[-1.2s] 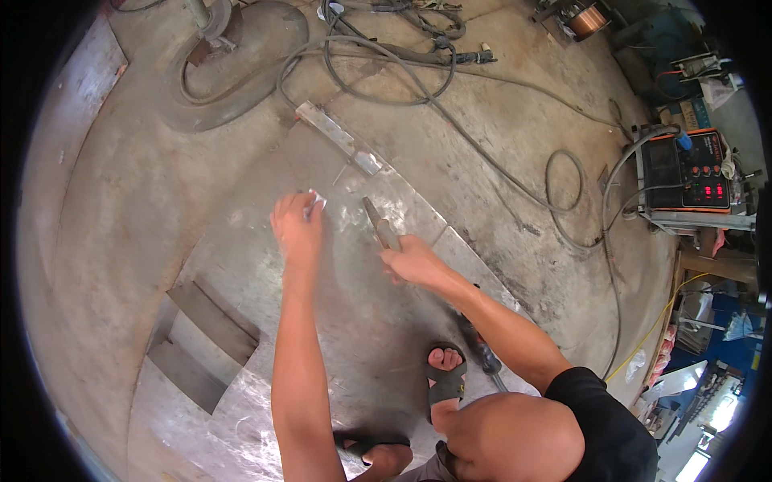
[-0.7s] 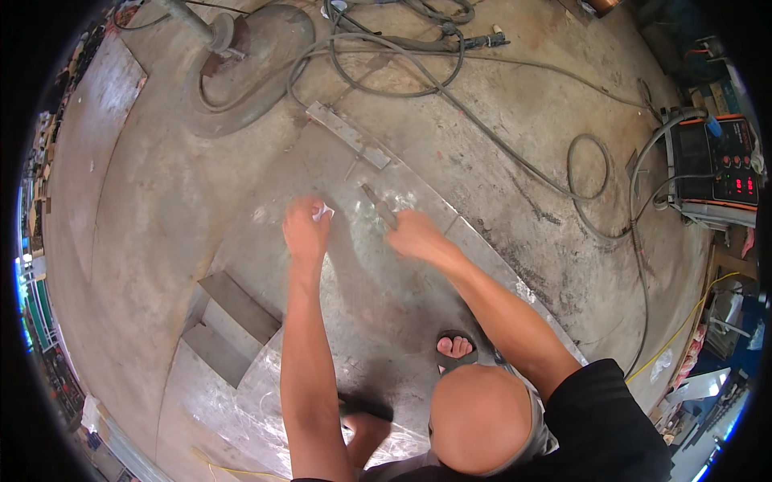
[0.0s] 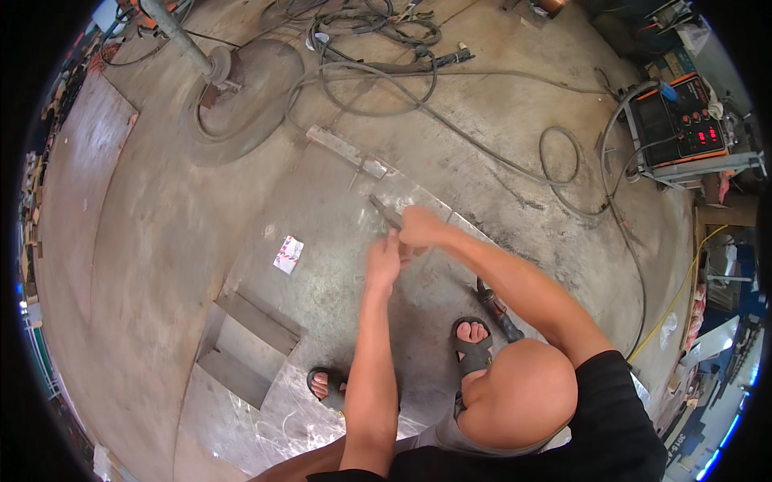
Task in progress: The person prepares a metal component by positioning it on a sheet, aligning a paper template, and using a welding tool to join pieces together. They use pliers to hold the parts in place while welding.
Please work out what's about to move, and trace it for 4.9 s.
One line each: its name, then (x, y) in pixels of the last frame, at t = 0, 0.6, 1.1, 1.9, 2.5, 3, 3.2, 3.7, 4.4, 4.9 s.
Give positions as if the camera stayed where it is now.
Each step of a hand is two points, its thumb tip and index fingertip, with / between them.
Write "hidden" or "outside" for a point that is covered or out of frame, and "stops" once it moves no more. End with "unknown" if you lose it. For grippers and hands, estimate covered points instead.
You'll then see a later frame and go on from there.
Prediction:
metal pliers: (388, 213) (372, 203) (373, 207) (380, 226) (390, 274) (393, 280) (395, 280) (395, 281) (398, 284) (401, 277)
small thin metal rod: hidden hidden (352, 183) (359, 200) (369, 224) (379, 245) (381, 243) (385, 239) stops
left hand: (391, 229)/(406, 240) (365, 216)/(392, 222) (353, 195)/(349, 191) (354, 210)/(351, 208) (361, 245)/(374, 249) (376, 261)/(379, 259) (377, 262)/(380, 259) (366, 263)/(370, 267) (373, 266)/(370, 275) (407, 286)/(400, 307)
right hand: (398, 236)/(406, 242) (369, 220)/(394, 225) (371, 224)/(393, 226) (387, 243)/(398, 243) (399, 289)/(395, 298) (407, 304)/(400, 309) (410, 305)/(403, 308) (410, 304)/(405, 309) (408, 297)/(390, 306) (401, 286)/(400, 308)

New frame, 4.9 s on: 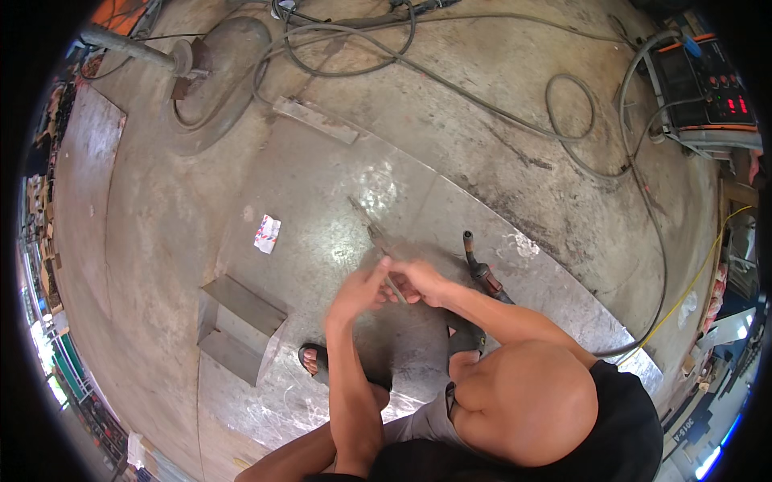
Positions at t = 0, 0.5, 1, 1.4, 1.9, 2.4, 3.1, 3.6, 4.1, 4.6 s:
metal pliers: (384, 249) (351, 236) (301, 199) (304, 191) (314, 178) (310, 182) (311, 177) (318, 179) stops
black welding torch: (485, 277) (485, 277) (487, 286) (495, 275) (468, 220) (425, 172) (394, 162) (392, 159) (392, 160) (400, 169)
small thin metal rod: (357, 207) (332, 178) (309, 151) (316, 146) (334, 138) (332, 141) (339, 142) stops
left hand: (387, 261)/(386, 281) (363, 251)/(361, 248) (318, 214)/(291, 191) (312, 211)/(289, 186) (318, 200)/(300, 171) (310, 206)/(296, 174) (301, 203)/(294, 171) (322, 207)/(303, 179) (322, 208)/(305, 180) (317, 203)/(305, 177)
right hand: (383, 260)/(384, 283) (354, 284)/(368, 256) (491, 304)/(505, 269) (492, 296)/(508, 261) (468, 241)/(494, 191) (441, 200)/(463, 140) (390, 174)/(404, 160) (391, 170)/(401, 163) (390, 171)/(403, 165) (398, 179)/(411, 165)

